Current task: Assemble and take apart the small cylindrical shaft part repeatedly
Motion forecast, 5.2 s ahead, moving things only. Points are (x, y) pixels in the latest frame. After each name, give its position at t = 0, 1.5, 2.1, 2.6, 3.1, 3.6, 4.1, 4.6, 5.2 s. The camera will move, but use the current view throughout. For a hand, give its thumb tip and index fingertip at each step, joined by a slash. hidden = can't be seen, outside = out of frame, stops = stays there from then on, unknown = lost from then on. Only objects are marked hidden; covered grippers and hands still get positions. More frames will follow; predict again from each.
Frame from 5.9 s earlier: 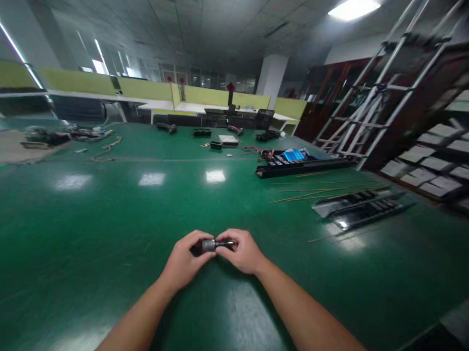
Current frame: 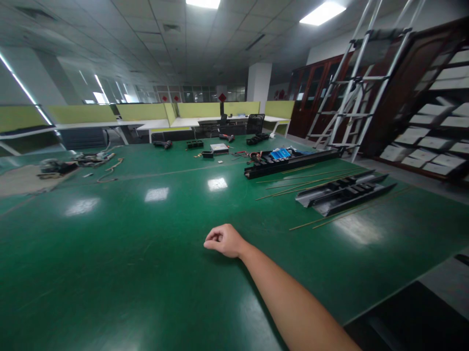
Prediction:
small cylindrical shaft part: hidden (127, 251) (190, 240) (190, 237) (193, 239) stops
right hand: (205, 246)/(207, 244) (205, 247)/(206, 244) (204, 246)/(205, 243) (204, 246)/(203, 235) (203, 247)/(201, 232) (204, 245)/(200, 236) (203, 245)/(201, 241) stops

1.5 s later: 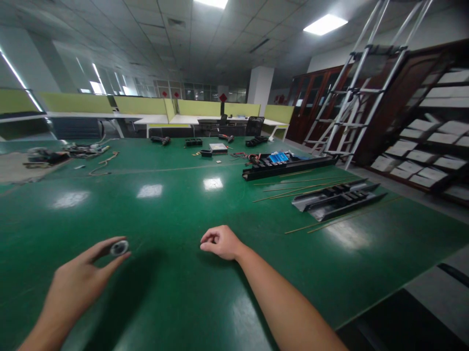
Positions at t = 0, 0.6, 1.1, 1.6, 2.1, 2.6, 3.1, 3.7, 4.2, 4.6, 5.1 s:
small cylindrical shaft part: (119, 249) (186, 240) (186, 237) (189, 239) (190, 241) (192, 242) (192, 242) (191, 240) (191, 240) stops
left hand: (141, 249)/(136, 236) (191, 243)/(189, 232) (191, 241)/(191, 225) (193, 243)/(193, 233) (193, 246)/(193, 235) (194, 247)/(195, 237) (195, 247)/(196, 236) (194, 245)/(194, 235) stops
right hand: (201, 248)/(202, 244) (201, 247)/(201, 243) (200, 247)/(199, 235) (199, 248)/(198, 232) (200, 246)/(197, 237) (200, 245)/(198, 241) (200, 245)/(198, 241) (200, 244)/(200, 241) (199, 244)/(200, 241) (201, 243)/(203, 239) (203, 240)/(205, 238)

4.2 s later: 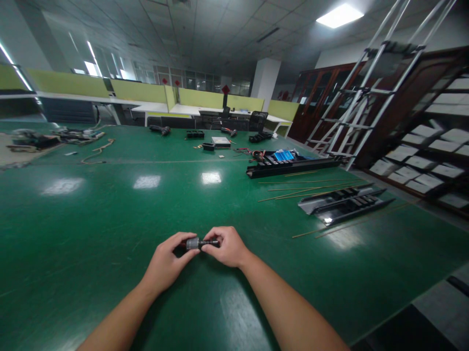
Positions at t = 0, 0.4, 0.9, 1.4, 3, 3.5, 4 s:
right hand: (203, 248)/(204, 244) (205, 247)/(207, 242) (207, 244)/(209, 241) (209, 241)/(211, 239) (223, 215)/(220, 231) (218, 219)/(220, 234) (207, 245)/(210, 242)

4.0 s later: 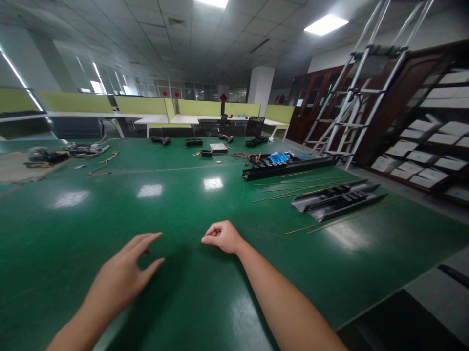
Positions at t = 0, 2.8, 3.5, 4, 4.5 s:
small cylindrical shaft part: hidden (127, 236) (189, 232) (193, 234) (194, 236)
left hand: (164, 261)/(160, 235) (139, 238)/(131, 230) (193, 235)/(193, 227) (194, 239)/(195, 229) (196, 240)/(198, 231)
right hand: (202, 241)/(206, 239) (201, 241)/(204, 240) (199, 244)/(201, 230) stops

